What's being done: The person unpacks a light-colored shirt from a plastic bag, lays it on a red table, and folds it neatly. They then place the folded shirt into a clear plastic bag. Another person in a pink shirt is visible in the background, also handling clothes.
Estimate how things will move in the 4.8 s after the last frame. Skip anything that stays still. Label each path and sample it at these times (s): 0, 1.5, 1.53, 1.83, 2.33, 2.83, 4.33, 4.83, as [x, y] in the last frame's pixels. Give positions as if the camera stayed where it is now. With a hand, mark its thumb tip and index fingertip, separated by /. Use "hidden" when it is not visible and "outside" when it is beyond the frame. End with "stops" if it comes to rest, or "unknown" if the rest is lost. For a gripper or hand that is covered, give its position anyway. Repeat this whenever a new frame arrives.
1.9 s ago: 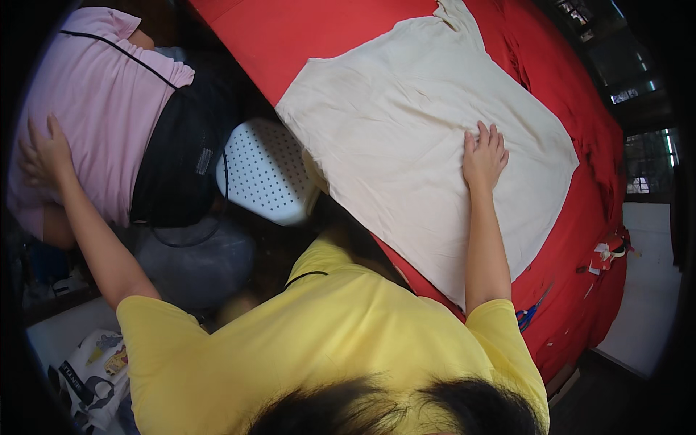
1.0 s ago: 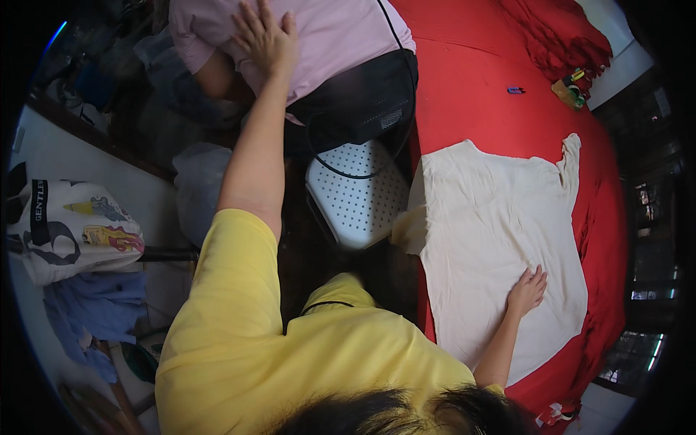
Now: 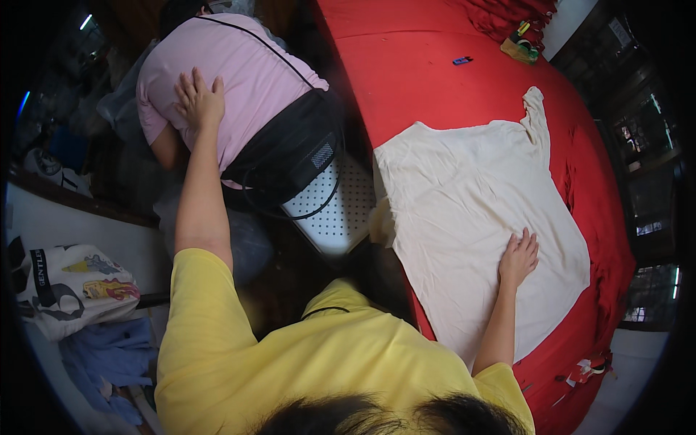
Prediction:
bluish translucent plastic sack: [241, 241] [241, 241] [241, 241] [241, 241] [241, 241] [241, 241] [218, 240] [206, 241]

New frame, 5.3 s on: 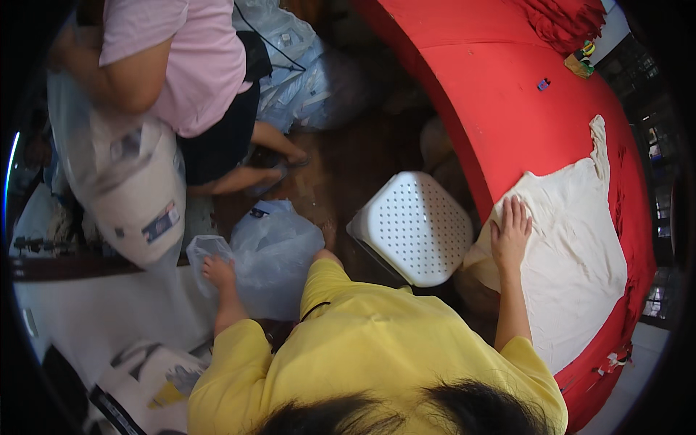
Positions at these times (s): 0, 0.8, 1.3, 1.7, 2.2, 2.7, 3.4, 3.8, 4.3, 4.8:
bluish translucent plastic sack: [272, 259] [261, 192] hidden hidden hidden hidden hidden hidden hidden hidden
left hand: [232, 262]/[216, 256] [280, 198]/[281, 190] [353, 50]/[354, 39] outside outside outside outside [459, 0]/outside [459, 0]/outside outside
right hand: [495, 224]/[509, 198] [500, 194]/[513, 185] [458, 32]/[456, 28] outside outside outside outside outside outside outside

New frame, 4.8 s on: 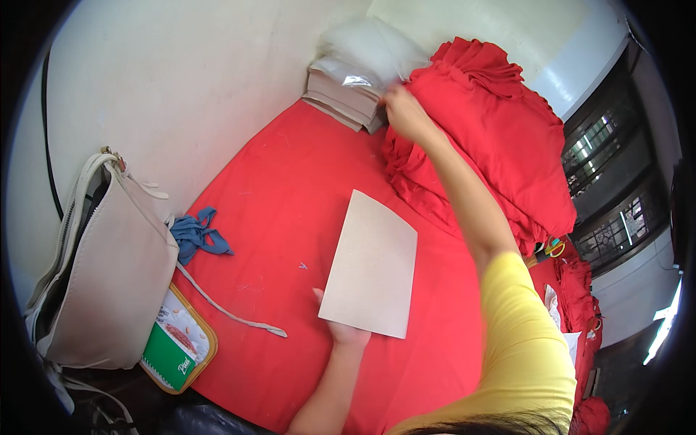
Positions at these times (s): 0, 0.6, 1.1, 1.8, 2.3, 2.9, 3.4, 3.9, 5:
cardboard sheet: [372, 266] [410, 292] [464, 346] stops
single clear plastic bag: hidden [406, 72] [445, 329] [416, 392] [447, 390] [446, 393] [477, 383] [491, 401] [427, 372]
stack of clear plastic bags: [370, 52] [366, 68] [372, 273] [342, 301] [355, 269] [356, 271] [346, 274] [447, 354] [341, 218]
left hand: [316, 289]/[348, 265] [395, 305]/[388, 271] [309, 318]/[341, 301] [317, 323]/[318, 314] [323, 291]/[304, 291] [314, 289]/[295, 286] [309, 277]/[310, 276] [389, 354]/[397, 322] [449, 306]/[431, 278]
right hand: [393, 112]/[388, 104] [447, 75]/[444, 59] [483, 355]/[484, 352] [433, 374]/[425, 368] [443, 424]/[441, 423] [470, 419]/[464, 419] [498, 408]/[504, 393] [480, 301]/[480, 285] [467, 375]/[474, 364]

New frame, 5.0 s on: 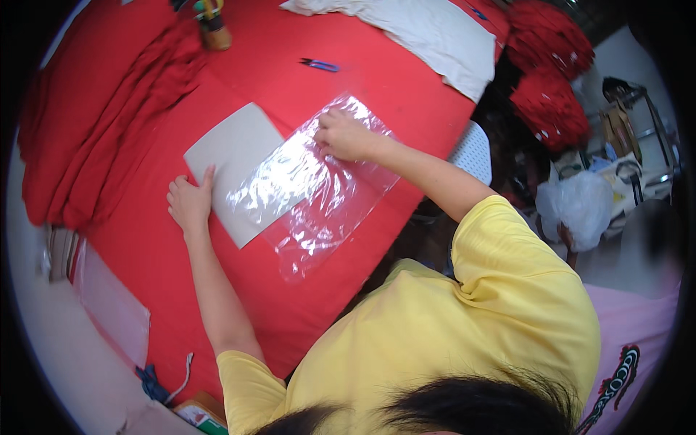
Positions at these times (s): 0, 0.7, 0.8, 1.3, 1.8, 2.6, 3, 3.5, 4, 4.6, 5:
cream long-sleeved shirt: [435, 30] [435, 30] [435, 30] [435, 30] [435, 30] [435, 30] [435, 30] [435, 30] [435, 30] [439, 51] [425, 59]
cardboard sheet: [246, 172] [272, 148] [349, 125] [508, 113] [475, 102] [483, 80] [488, 81] [495, 66] [448, 17] [464, 20] [464, 20]
single clear plastic bag: [315, 185] [437, 107] [464, 110] [470, 90] [443, 79] [463, 66] [486, 68] [495, 77] [395, 50] [370, 2] [370, 2]
white crumpled plastic bag: [574, 209] [574, 209] [574, 209] [574, 209] [560, 197] hidden hidden [549, 167] hidden hidden hidden
left hand: [210, 171]/[183, 182] [215, 158]/[204, 146] [268, 121]/[262, 116] [466, 86]/[463, 87] [437, 80]/[432, 80] [453, 85]/[440, 74] [487, 93]/[465, 81] [492, 98]/[472, 87] [384, 35]/[376, 16] [394, 43]/[383, 40] [365, 41]/[357, 49]
right hand: [325, 155]/[318, 139] [471, 128]/[467, 120] [487, 124]/[482, 111] [570, 153]/[586, 144] [590, 187]/[603, 181] [535, 119]/[531, 110] [496, 87]/[482, 84] [497, 66]/[486, 61] [449, 14]/[445, 7] [457, 10]/[452, 4] outside

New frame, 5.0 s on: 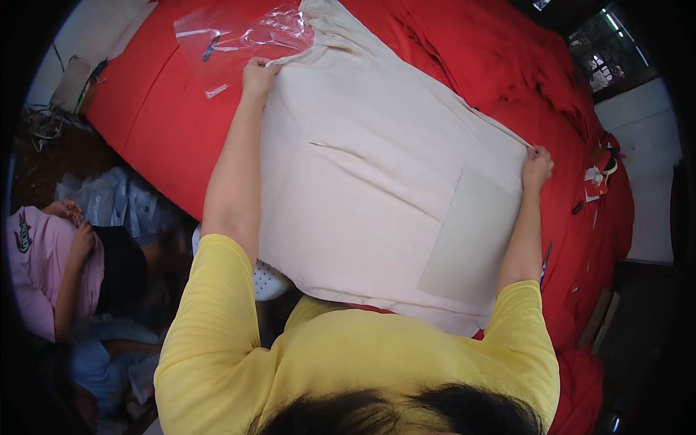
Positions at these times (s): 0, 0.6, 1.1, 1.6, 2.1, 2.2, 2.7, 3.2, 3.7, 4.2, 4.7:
cardboard sheet: [470, 237] [470, 237] [470, 237] [470, 237] [474, 234] [477, 234] [420, 141] [305, 147] [305, 153] [305, 153] [311, 160]
single clear plastic bag: [241, 41] [241, 41] [241, 41] [241, 41] [241, 41] [241, 41] [241, 41] [241, 41] outside [547, 139] [567, 189]
left hand: [284, 65]/[273, 65] [332, 128]/[328, 92] [338, 128]/[330, 89] [302, 69]/[292, 60] [297, 118]/[287, 98] [297, 166]/[286, 138] [234, 171]/[219, 156] [270, 184]/[243, 152] [274, 191]/[237, 161] [262, 173]/[230, 150] [233, 159]/[225, 150]
right hand: [530, 149]/[535, 147] [342, 108]/[341, 103] [377, 87]/[378, 90] [513, 224]/[523, 214] [513, 210]/[521, 191] [520, 212]/[527, 194] [511, 116]/[500, 100] [310, 28]/[300, 24] outside [547, 206]/[550, 195] [550, 236]/[559, 223]

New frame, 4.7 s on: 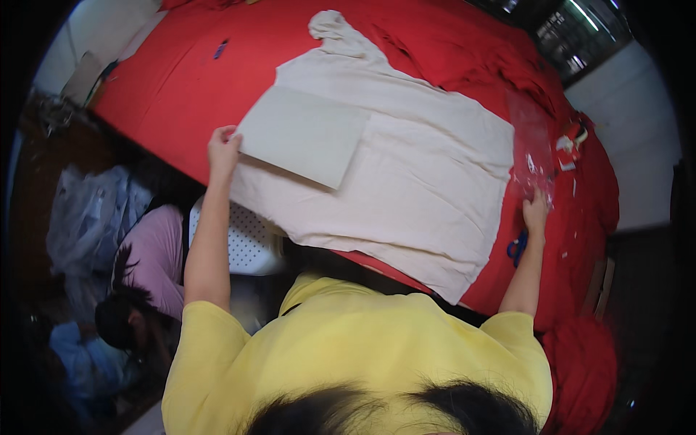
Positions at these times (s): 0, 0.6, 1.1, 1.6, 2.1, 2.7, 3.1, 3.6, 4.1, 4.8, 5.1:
cream long-sleeved shirt: [375, 174] [375, 174] [375, 174] [375, 174] [375, 174] [375, 174] [375, 174] [357, 159] [352, 183] [374, 196] [374, 202]
single clear plastic bag: [531, 147] [519, 139] stops
left hand: [239, 135]/[233, 129] [255, 132]/[246, 121] [262, 167]/[250, 146] [262, 168]/[246, 143] [301, 141]/[291, 117] [303, 147]/[291, 123] [306, 145]/[293, 122] [305, 149]/[293, 124] [295, 145]/[284, 124] [289, 137]/[301, 124] [285, 140]/[293, 124]
right hand: [527, 198]/[533, 185] [450, 111]/[453, 99] [312, 138]/[314, 92] [310, 119]/[310, 84] [327, 108]/[329, 87] [464, 221]/[484, 207] [408, 95]/[415, 85] [317, 56]/[320, 52] [291, 113]/[297, 92] [487, 151]/[487, 139] [487, 230]/[491, 216]

